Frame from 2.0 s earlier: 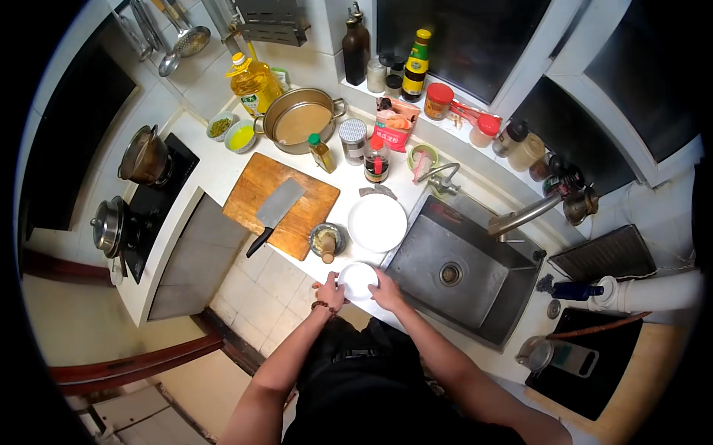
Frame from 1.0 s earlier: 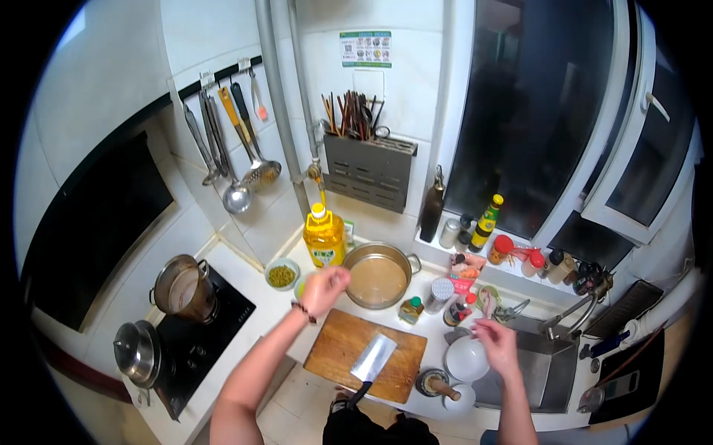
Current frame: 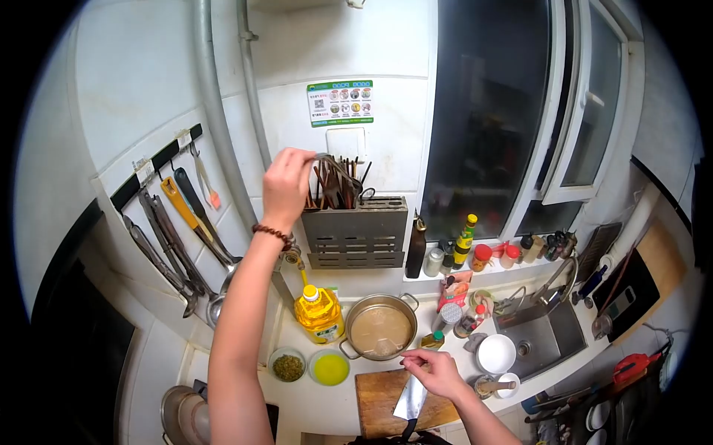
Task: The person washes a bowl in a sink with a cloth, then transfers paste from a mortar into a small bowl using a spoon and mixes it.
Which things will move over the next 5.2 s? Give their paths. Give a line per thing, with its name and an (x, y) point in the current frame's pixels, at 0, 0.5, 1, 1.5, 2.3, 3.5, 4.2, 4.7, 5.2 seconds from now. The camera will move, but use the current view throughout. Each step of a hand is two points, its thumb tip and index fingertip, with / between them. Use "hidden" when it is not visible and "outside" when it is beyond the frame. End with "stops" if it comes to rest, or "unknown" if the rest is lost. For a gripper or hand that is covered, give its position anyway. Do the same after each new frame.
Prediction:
metal spoon: (332, 165) (475, 372) (551, 366) (528, 369) (515, 378) (512, 378) (513, 378) (494, 385) (495, 383)
wooden pestle: (497, 386) (497, 386) (498, 386) (468, 387) (463, 394) (459, 395) (456, 393) stops
left hand: (311, 161)/(314, 158) (445, 368)/(439, 369) (517, 386)/(515, 375) (483, 381)/(476, 380) (479, 388)/(472, 391) (470, 385)/(464, 392) (459, 385)/(453, 394) (447, 388)/(441, 397) (447, 388)/(440, 397)
right hand: (407, 363)/(405, 354) (484, 375)/(475, 371) (563, 365)/(554, 366) (535, 369)/(529, 367) (522, 385)/(518, 378) (520, 385)/(518, 380) (519, 386)/(519, 381) (500, 396)/(496, 387) (498, 391)/(497, 385)

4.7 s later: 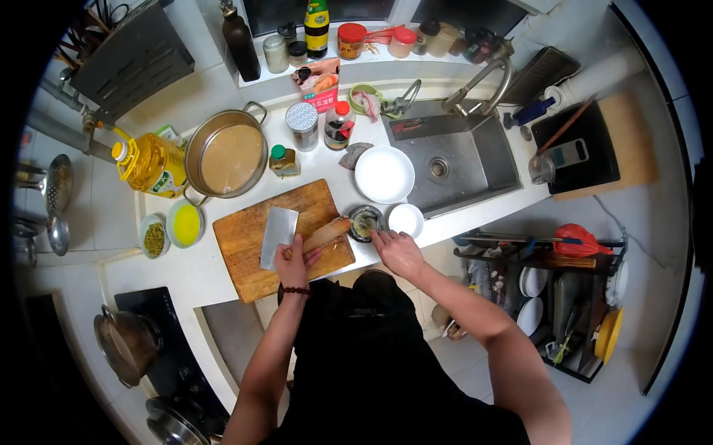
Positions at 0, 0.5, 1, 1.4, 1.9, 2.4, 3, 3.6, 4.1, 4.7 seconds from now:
metal spoon: (374, 228) (368, 228) (368, 235) (373, 228) (375, 226) (381, 226) (384, 224) (395, 220) (424, 226) (419, 224)
wooden pestle: (321, 236) (319, 236) (315, 235) (315, 234) (316, 234) (319, 234) (323, 234) (328, 235) (347, 230) (337, 236)
left hand: (297, 235)/(293, 247) (296, 234)/(292, 247) (292, 233)/(289, 246) (292, 231)/(289, 243) (292, 233)/(290, 244) (294, 235)/(291, 246) (298, 236)/(297, 248) (304, 238)/(303, 250) (323, 230)/(320, 241) (311, 240)/(309, 254)
right hand: (384, 247)/(377, 231) (374, 243)/(372, 232) (373, 251)/(372, 243) (379, 239)/(378, 230) (385, 227)/(381, 226) (393, 220)/(384, 224) (399, 215)/(389, 220) (415, 213)/(403, 215) (434, 233)/(429, 227) (431, 242)/(427, 229)

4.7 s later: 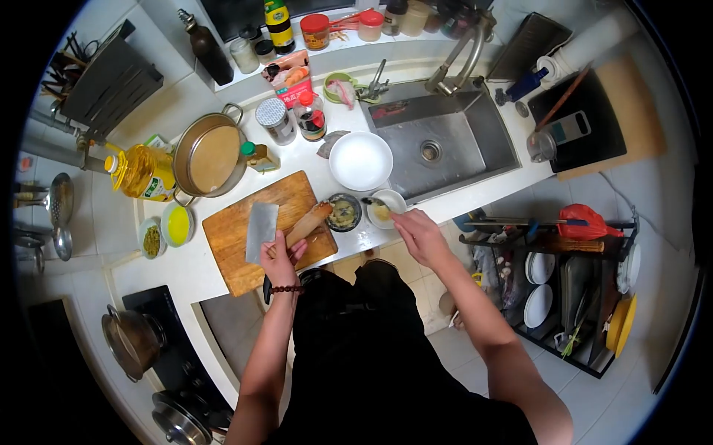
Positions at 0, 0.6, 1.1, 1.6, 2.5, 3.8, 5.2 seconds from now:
metal spoon: (383, 209) (346, 222) (339, 212) (339, 213) (351, 210) (364, 206) (396, 208)
wooden pestle: (304, 226) (280, 233) (278, 231) (281, 226) (283, 227) (290, 229) (315, 226)
left hand: (277, 231)/(278, 245) (255, 241)/(259, 253) (253, 236)/(257, 247) (256, 232)/(259, 244) (257, 233)/(260, 248) (267, 235)/(269, 246) (285, 232)/(287, 247)
right hand: (398, 227)/(393, 214) (354, 231)/(351, 225) (344, 219)/(343, 216) (348, 219)/(345, 212) (363, 205)/(357, 210) (384, 197)/(374, 201) (404, 223)/(399, 213)

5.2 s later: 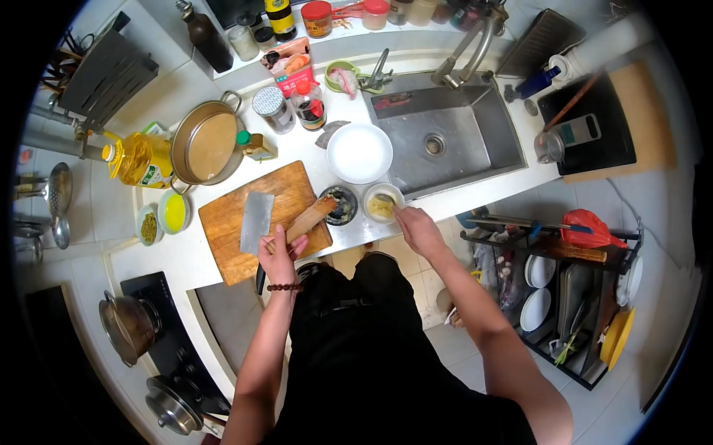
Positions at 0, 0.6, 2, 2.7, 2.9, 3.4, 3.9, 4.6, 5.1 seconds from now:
metal spoon: (392, 205) (387, 209) (341, 212) (342, 211) (338, 200) (342, 207) (346, 224) (342, 216) (338, 210)
wooden pestle: (306, 220) (301, 217) (280, 226) (281, 227) (281, 228) (279, 227) stops
left hand: (276, 225)/(277, 240) (272, 224)/(271, 238) (254, 234)/(257, 246) (254, 235)/(257, 248) (254, 236)/(257, 248) (253, 236)/(257, 247) (254, 230)/(257, 243) stops
right hand: (400, 220)/(395, 209) (398, 228)/(389, 215) (361, 224)/(342, 215) (366, 225)/(348, 213) (362, 220)/(344, 204) (365, 225)/(348, 213) (372, 245)/(357, 234) (365, 232)/(350, 221) (356, 217)/(345, 214)

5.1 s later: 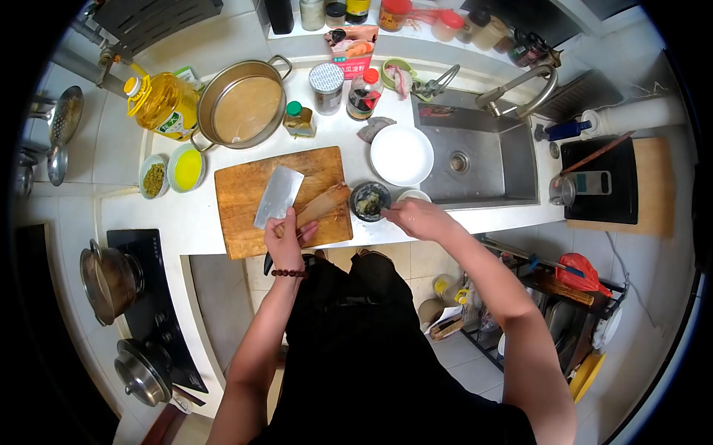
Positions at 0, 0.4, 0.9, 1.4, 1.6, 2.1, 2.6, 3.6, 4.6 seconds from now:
metal spoon: (381, 208) (377, 203) (374, 207) (370, 212) (378, 211) (383, 208) (389, 208) (434, 210) (429, 215)
wooden pestle: (316, 208) (313, 209) (311, 209) (309, 206) (310, 206) (321, 206) (329, 207) (340, 205) (339, 205)
left hand: (288, 209)/(287, 223) (285, 212)/(285, 224) (283, 212)/(284, 224) (280, 209)/(281, 224) (281, 207)/(281, 221) (297, 206)/(292, 219) (305, 206)/(300, 219) (312, 206)/(305, 219) (313, 203)/(305, 216)
right hand: (398, 219)/(387, 213) (385, 208)/(382, 207) (383, 224)/(383, 222) (376, 219)/(375, 222) (387, 214)/(380, 217) (400, 214)/(389, 214) (410, 219)/(398, 215) (447, 240)/(441, 216) (440, 236)/(435, 218)

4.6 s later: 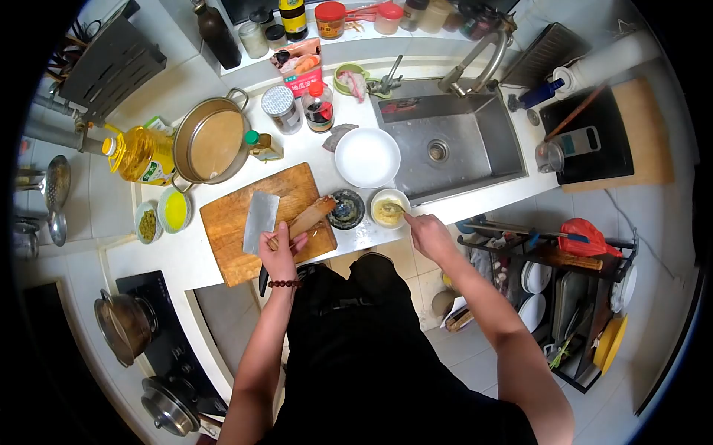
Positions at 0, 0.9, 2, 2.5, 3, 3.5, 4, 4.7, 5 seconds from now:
metal spoon: (401, 211) (349, 208) (348, 212) (345, 218) (355, 216) (356, 214) (363, 216) (416, 211) (426, 204)
wooden pestle: (306, 219) (291, 227) (291, 230) (283, 234) (282, 233) (298, 228) (309, 226) (351, 219) (364, 219)
left hand: (281, 223)/(277, 236) (266, 232)/(265, 245) (266, 236)/(266, 248) (258, 239)/(257, 250) (258, 235)/(257, 246) (283, 229)/(280, 241) (290, 227)/(287, 240) (325, 219)/(318, 230) (347, 226)/(335, 231)
right hand: (417, 230)/(408, 213) (363, 228)/(351, 218) (371, 232)/(353, 217) (352, 223)/(350, 222) (377, 214)/(367, 214) (376, 210)/(368, 212) (383, 214)/(373, 213) (429, 230)/(422, 216) (437, 226)/(433, 210)

